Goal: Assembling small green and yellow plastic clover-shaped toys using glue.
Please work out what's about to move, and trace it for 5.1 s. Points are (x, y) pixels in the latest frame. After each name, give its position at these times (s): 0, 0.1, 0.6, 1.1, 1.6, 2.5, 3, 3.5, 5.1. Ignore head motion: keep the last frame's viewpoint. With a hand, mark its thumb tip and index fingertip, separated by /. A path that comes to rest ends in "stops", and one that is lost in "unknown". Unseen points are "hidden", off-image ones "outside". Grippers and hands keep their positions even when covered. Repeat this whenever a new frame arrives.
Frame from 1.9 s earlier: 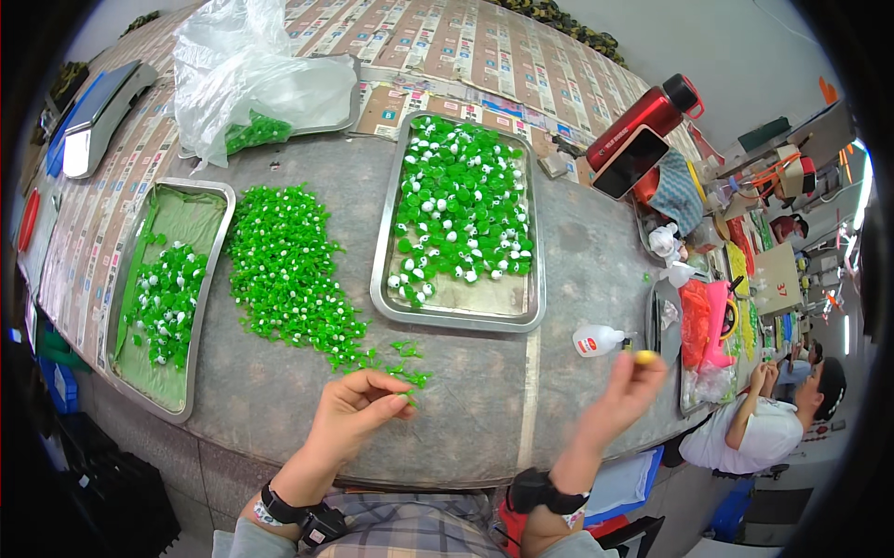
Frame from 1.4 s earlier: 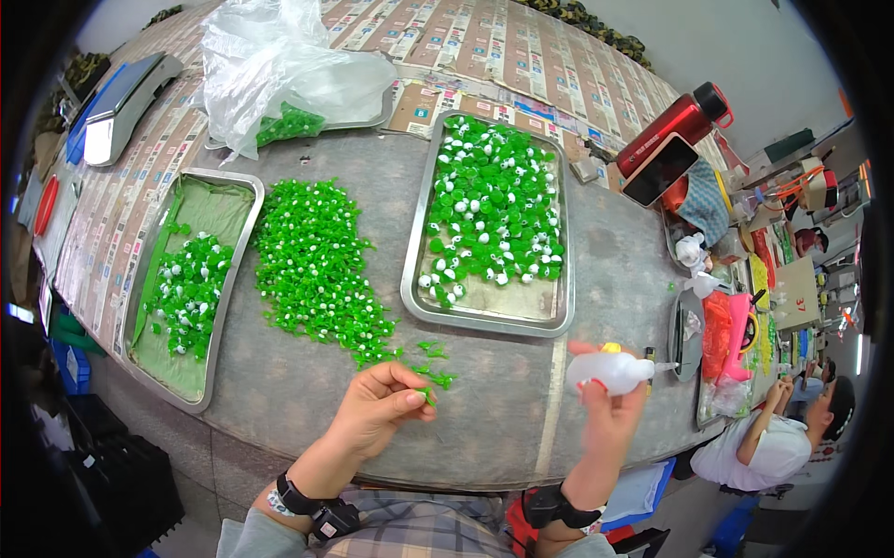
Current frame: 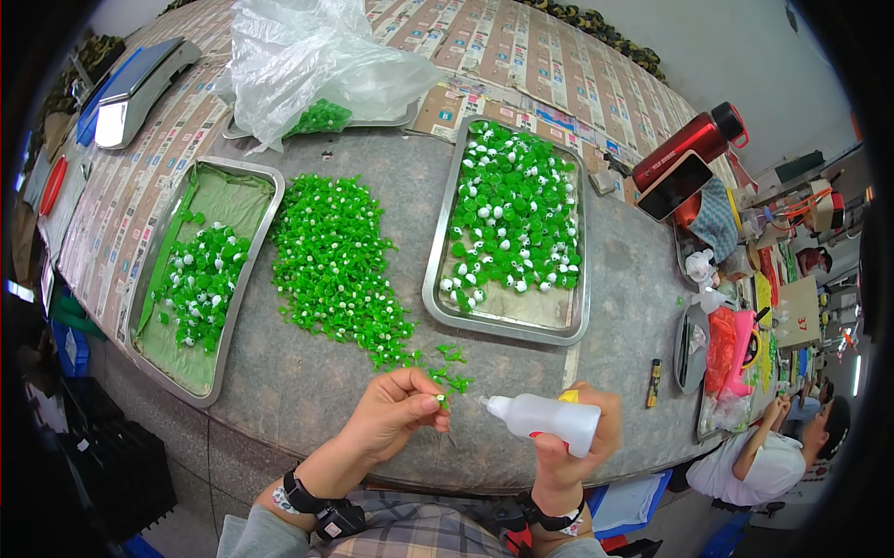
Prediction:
white plastic glue bottle: (549, 421) (558, 424) (553, 425) (630, 354) (637, 358) stops
small green toy body: (443, 402) (442, 402) (445, 399) (446, 395) (449, 397) (459, 421) (454, 413) (451, 404) hidden
green and white toy head: hidden hidden hidden hidden hidden (493, 403) (474, 415) (483, 406) hidden
left hand: (433, 400)/(431, 399) (433, 399)/(429, 400) (438, 401)/(431, 394) (437, 396)/(430, 388) (439, 398)/(434, 391) (450, 422)/(451, 414) (443, 411)/(443, 406) (437, 402)/(438, 395) (212, 319)/(230, 307)
right hand: (521, 448)/(570, 407) (527, 448)/(573, 408) (542, 446)/(576, 406) (627, 356)/(646, 337) (549, 301)/(557, 288) (487, 414)/(498, 388) (481, 424)/(485, 401) (489, 417)/(492, 393) (473, 388)/(482, 380)

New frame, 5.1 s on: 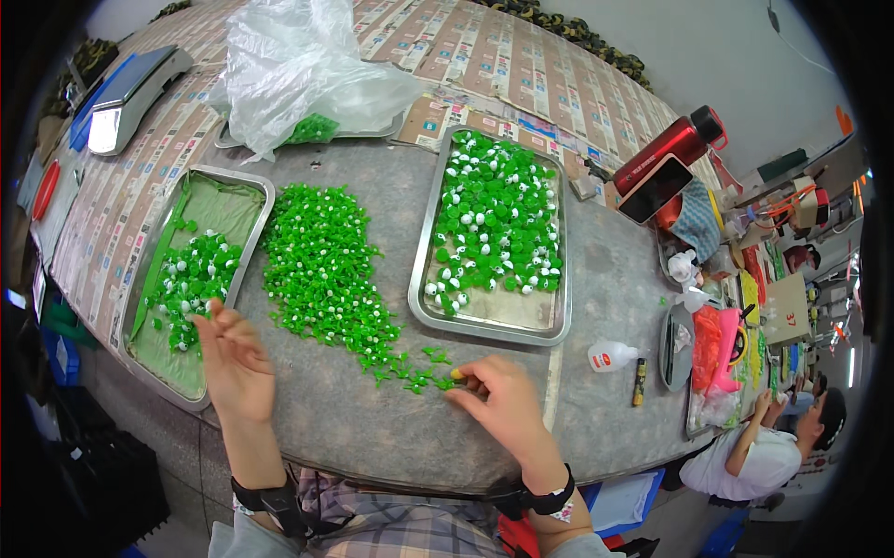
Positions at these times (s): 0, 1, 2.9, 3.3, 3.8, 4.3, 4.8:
white plastic glue bottle: (610, 356) (610, 356) (549, 418) (535, 416) (615, 350) stops
small green toy body: (446, 384) (431, 403) (435, 402) (435, 399) (434, 396) (436, 395) (441, 400)
left hand: (209, 323)/(226, 311) (428, 397)/(431, 390) (425, 402)/(425, 397) (428, 402)/(423, 395) (425, 399)/(420, 391) (424, 398)/(419, 389) (430, 400)/(425, 394)
right hand: (460, 389)/(469, 380) (626, 360)/(652, 346) (540, 450)/(570, 398) (518, 438)/(556, 401) (612, 354)/(626, 335) (486, 309)/(489, 292) (473, 314)/(479, 297)

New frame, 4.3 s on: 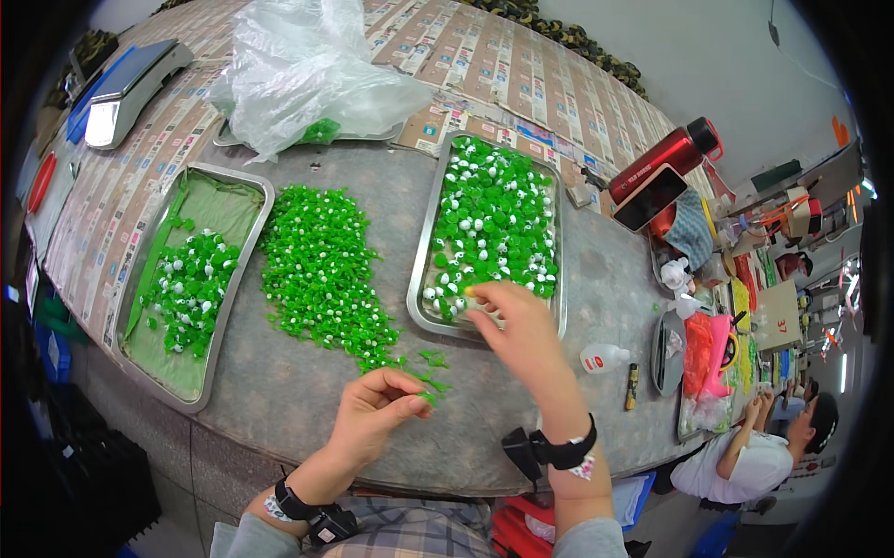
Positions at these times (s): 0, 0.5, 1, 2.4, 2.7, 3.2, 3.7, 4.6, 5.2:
small green toy body: (429, 399) (433, 403) (431, 400) (433, 405) (437, 406) (441, 409) (444, 415) stops
green and white toy head: hidden hidden (438, 294) (456, 405) (453, 408) (453, 409) (455, 413) (456, 418) (452, 422)
left hand: (417, 401)/(411, 393) (422, 404)/(418, 398) (420, 401)/(415, 396) (421, 406)/(421, 399) (427, 409)/(424, 401) (431, 416)/(429, 408) (439, 421)/(434, 411) (441, 428)/(436, 416) (434, 422)/(436, 426)
right hand: (478, 313)/(480, 296) (465, 317)/(471, 301) (444, 305)/(448, 292) (464, 411)/(460, 391) (463, 414)/(461, 394) (462, 416)/(461, 398) (463, 415)/(453, 398) stops

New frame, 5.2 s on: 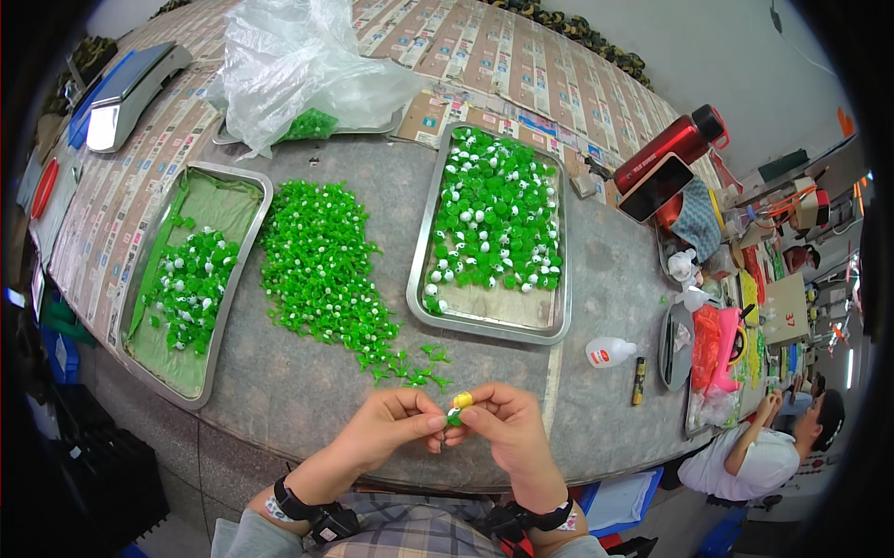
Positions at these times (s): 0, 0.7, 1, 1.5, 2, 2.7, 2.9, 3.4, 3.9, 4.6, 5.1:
white plastic glue bottle: (609, 352) (609, 352) (609, 352) (609, 352) (605, 388) (528, 426) (539, 426) (548, 424) (536, 422) (610, 345) (610, 345)
small green toy body: (434, 354) (436, 353) (432, 369) (423, 400) (430, 401) (431, 403) (432, 403) (431, 401) (433, 399) (437, 395) (426, 394)
green and white toy head: hidden hidden hidden hidden hidden hidden hidden hidden hidden (441, 276) (442, 297)
left hand: (438, 418)/(439, 422) (290, 359)/(315, 350) (432, 415)/(446, 398) (426, 407)/(429, 391) (417, 400)/(425, 391) (418, 400)/(420, 398) stops
right hand: (467, 412)/(456, 400) (451, 361)/(462, 356) (463, 401)/(471, 394) (629, 358)/(647, 346) (601, 411)/(608, 374) (500, 459)/(549, 413) (506, 459)/(558, 406) (541, 462)/(571, 403) (524, 450)/(558, 404) (637, 351)/(663, 335) (448, 308)/(454, 296)

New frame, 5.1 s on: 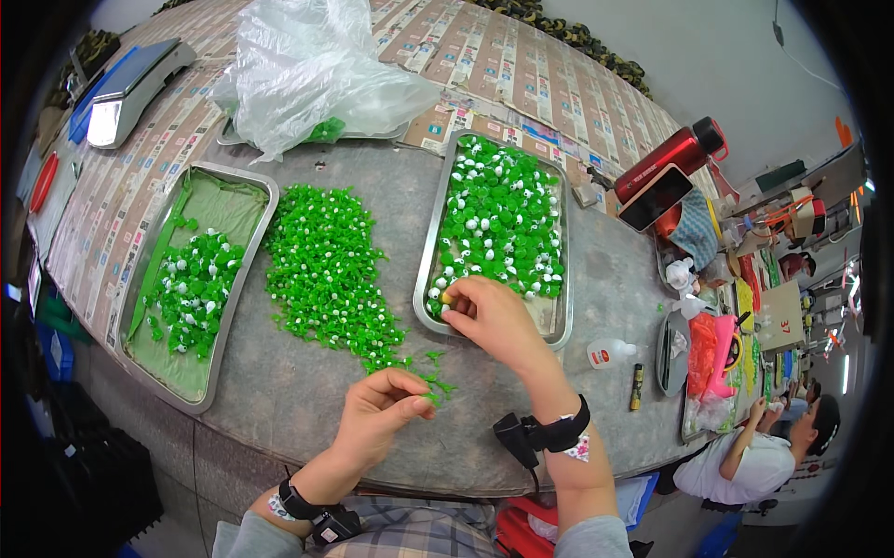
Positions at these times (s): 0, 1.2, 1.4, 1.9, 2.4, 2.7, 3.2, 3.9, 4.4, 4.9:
white plastic glue bottle: (609, 353) (609, 353) (609, 353) (609, 353) (609, 353) (609, 353) (609, 353) (610, 352) (572, 410) (533, 426)
green and white toy head: (447, 304) (456, 408) (463, 404) (460, 406) (451, 409) hidden hidden hidden hidden hidden
small green toy body: hidden (449, 385) (449, 385) (449, 385) (449, 385) (449, 385) (443, 393) (435, 403) stops
left hand: (424, 401)/(419, 393) (425, 404)/(428, 400) (424, 402)/(425, 397) (440, 414)/(433, 405) (430, 416)/(423, 408) (201, 319)/(215, 308) (455, 446)/(472, 425) (428, 403)/(430, 396) (424, 402)/(427, 396) (423, 401)/(418, 399)
right hand: (453, 315)/(458, 303) (462, 418)/(459, 397) (469, 413)/(470, 391) (465, 414)/(461, 395) (464, 408)/(459, 390) (466, 396)/(471, 385) (463, 435)/(457, 425) (595, 356)/(615, 338) (573, 445)/(589, 396) (503, 454)/(551, 417)

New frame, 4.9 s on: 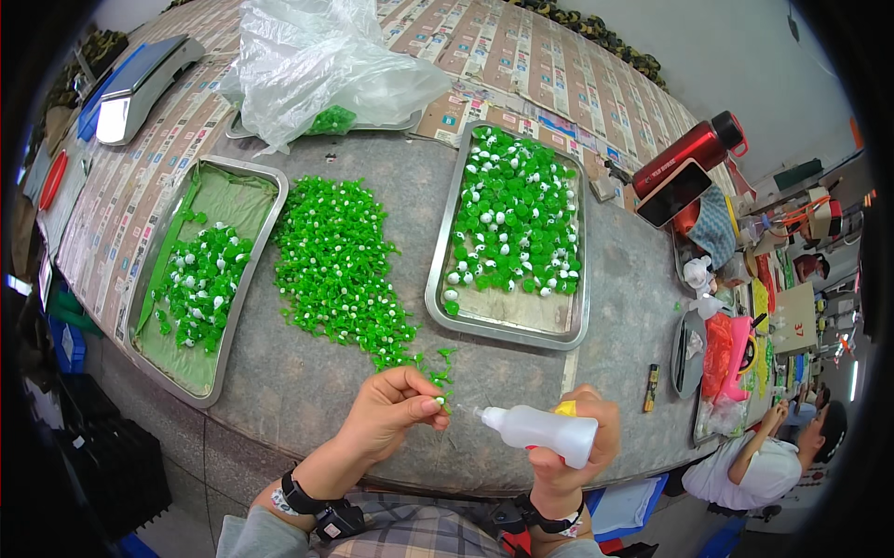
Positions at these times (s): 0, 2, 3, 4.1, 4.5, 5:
white plastic glue bottle: (545, 432) (627, 359) stops
small green toy body: (443, 405) (441, 394) (433, 398) (455, 405) (464, 414) (234, 323)
green and white toy head: (451, 296) (451, 296) (459, 345) (466, 406) (475, 413) (226, 316)
left hand: (433, 400)/(428, 398) (429, 395)/(425, 387) (428, 402)/(427, 395) (448, 410)/(444, 404) (458, 421)/(452, 410) (235, 337)/(251, 324)
right hand: (513, 459)/(563, 420) (621, 361)/(636, 342) (477, 352)/(478, 334) (473, 414)/(474, 395) (480, 415)/(472, 398) (461, 364)/(467, 346)

